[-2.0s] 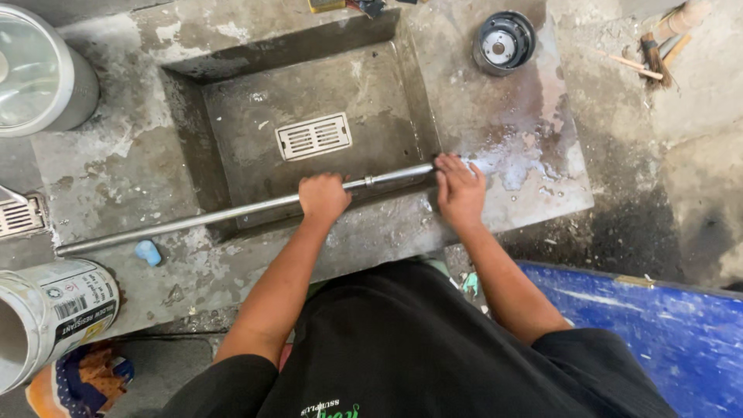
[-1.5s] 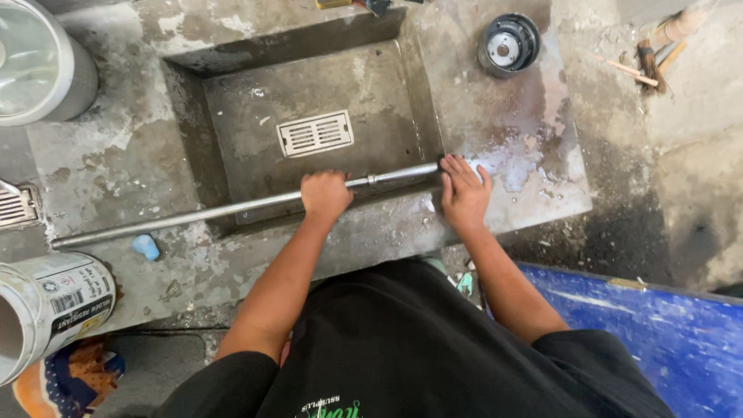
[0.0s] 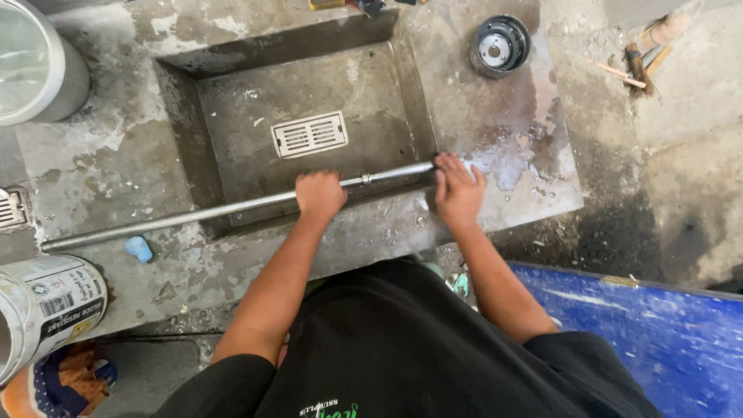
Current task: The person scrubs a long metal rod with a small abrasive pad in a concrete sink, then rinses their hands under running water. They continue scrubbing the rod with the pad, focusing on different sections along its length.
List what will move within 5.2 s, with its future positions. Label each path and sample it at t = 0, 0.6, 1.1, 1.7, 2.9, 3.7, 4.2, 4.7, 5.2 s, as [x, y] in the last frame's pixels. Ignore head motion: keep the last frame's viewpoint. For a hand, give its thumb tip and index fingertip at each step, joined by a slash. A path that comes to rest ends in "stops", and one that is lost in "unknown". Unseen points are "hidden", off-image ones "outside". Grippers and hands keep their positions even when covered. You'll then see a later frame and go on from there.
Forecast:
small dark abrasive pad: [438, 161] [442, 161] [443, 161] [426, 167] [437, 162] [430, 163] [446, 152] stops

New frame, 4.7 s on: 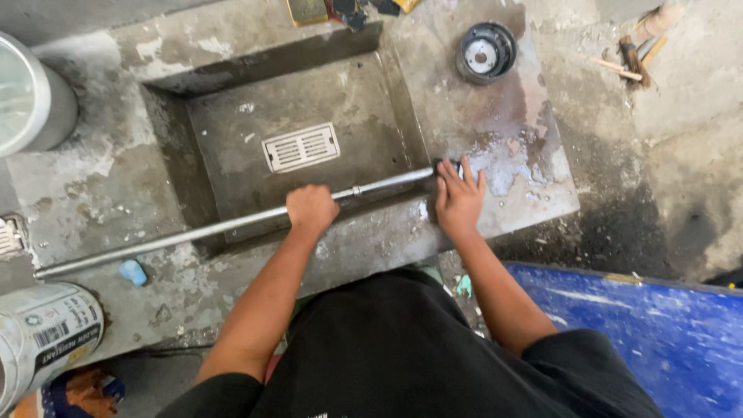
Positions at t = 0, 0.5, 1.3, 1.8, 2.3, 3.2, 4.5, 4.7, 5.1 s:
long toothed metal rod: [246, 219] [245, 219] [248, 221] [243, 222] [242, 222] [239, 223] [236, 210] stops
small dark abrasive pad: [440, 167] [444, 165] [446, 167] [426, 173] [412, 179] [413, 176] [426, 155] [398, 159] [422, 152]
left hand: [330, 205]/[324, 202] [329, 204]/[323, 202] [327, 204]/[324, 200] [326, 204]/[324, 200] [325, 203]/[324, 199] [326, 204]/[323, 199] [334, 196]/[319, 184] [340, 193]/[318, 182] [342, 192]/[317, 182]
right hand: [435, 184]/[433, 170] [434, 184]/[431, 172] [436, 179]/[434, 167] [430, 181]/[427, 171] [418, 187]/[415, 175] [416, 185]/[412, 178] [420, 171]/[417, 157] [398, 176]/[398, 160] [419, 168]/[416, 154]

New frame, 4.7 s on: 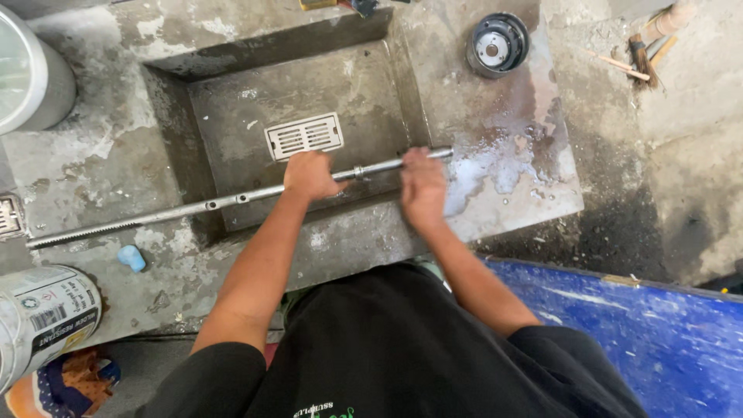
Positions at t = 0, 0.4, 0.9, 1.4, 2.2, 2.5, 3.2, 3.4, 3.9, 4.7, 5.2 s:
small dark abrasive pad: [409, 156] [434, 150] [433, 157] [431, 148] [387, 159] [373, 164] [366, 157] stops
left hand: [348, 187]/[326, 175] [351, 187]/[325, 175] [337, 192]/[328, 185] [347, 188]/[327, 179] [350, 182]/[329, 177] [347, 182]/[329, 177] [350, 178]/[327, 174] [353, 177]/[327, 175] [354, 177]/[327, 170] [353, 175]/[327, 171] [351, 172]/[326, 170]
right hand: [408, 173]/[409, 157] [430, 165]/[427, 151] [430, 170]/[426, 159] [429, 160]/[425, 148] [390, 171]/[386, 156] [374, 182]/[368, 167] [370, 171]/[363, 156] [372, 170]/[365, 156] [370, 169]/[363, 155] [371, 164]/[364, 155] [369, 161]/[365, 153]

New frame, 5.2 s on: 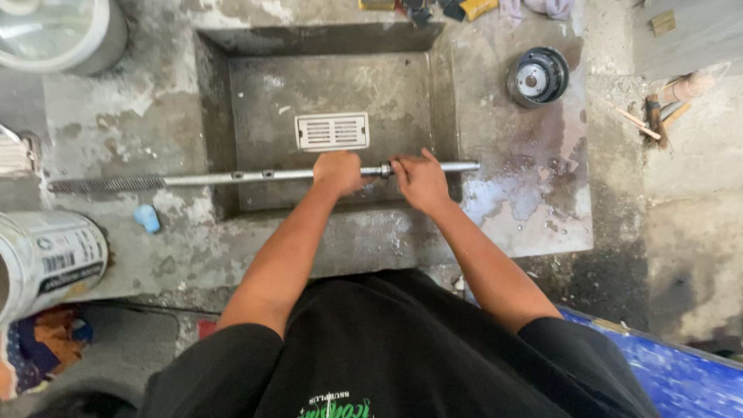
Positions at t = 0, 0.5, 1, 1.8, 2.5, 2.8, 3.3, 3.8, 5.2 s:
left hand: [375, 180]/[351, 174] [377, 178]/[350, 165] [376, 180]/[350, 165] [356, 177]/[350, 171] [353, 176]/[349, 171] [354, 175]/[349, 170] [352, 174]/[348, 168] stops

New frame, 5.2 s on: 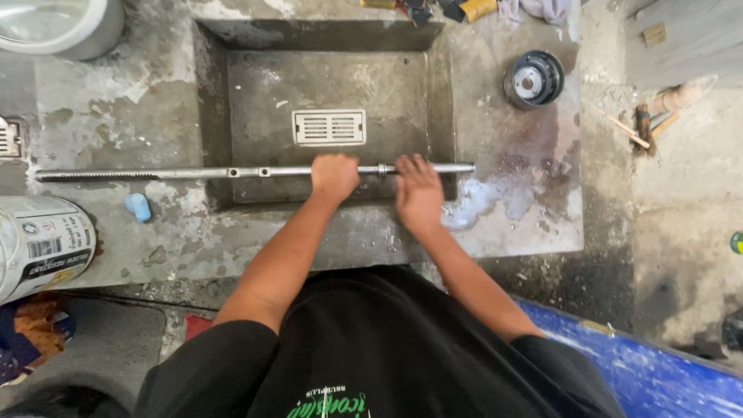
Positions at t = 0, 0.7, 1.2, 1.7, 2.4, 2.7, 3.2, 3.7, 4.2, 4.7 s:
left hand: [351, 170]/[350, 172] [368, 187]/[355, 176] [360, 188]/[357, 182] [360, 186]/[358, 183] [359, 180]/[358, 181] [359, 182]/[359, 182] [360, 184]/[359, 186] [359, 185]/[358, 183] [371, 194]/[358, 185] [361, 182]/[358, 177]
right hand: [402, 177]/[402, 161] [400, 194]/[401, 173] [392, 185]/[390, 170] [391, 182]/[391, 173] [393, 184]/[391, 174] [393, 183]/[391, 173] [394, 185]/[393, 178] [392, 184]/[392, 177] [394, 180]/[392, 164] [391, 174]/[388, 165]

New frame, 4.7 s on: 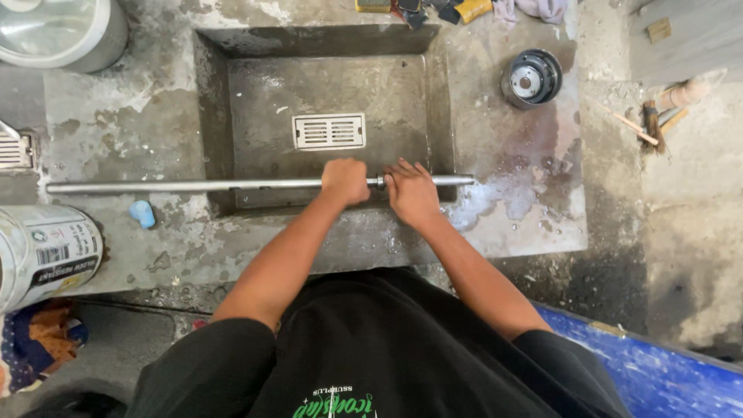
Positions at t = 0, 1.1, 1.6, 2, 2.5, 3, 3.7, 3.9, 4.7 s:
long toothed metal rod: [261, 183] [259, 179] [262, 176] [259, 172] [260, 166] stops
small dark abrasive pad: [389, 178] [438, 173] [449, 173] [420, 171] [445, 165] [416, 161] [401, 159] [392, 157] [400, 158]
left hand: [361, 189]/[357, 183] [369, 192]/[359, 181] [371, 191]/[350, 181] [361, 183]/[351, 173] [349, 169]/[346, 166] [347, 163]/[347, 166] stops
right hand: [389, 180]/[386, 171] [430, 182]/[433, 164] [445, 183]/[448, 163] [419, 189]/[420, 166] [440, 167]/[446, 149] [408, 170]/[408, 150] [394, 170]/[390, 153] [394, 166]/[390, 153] [401, 169]/[398, 152]

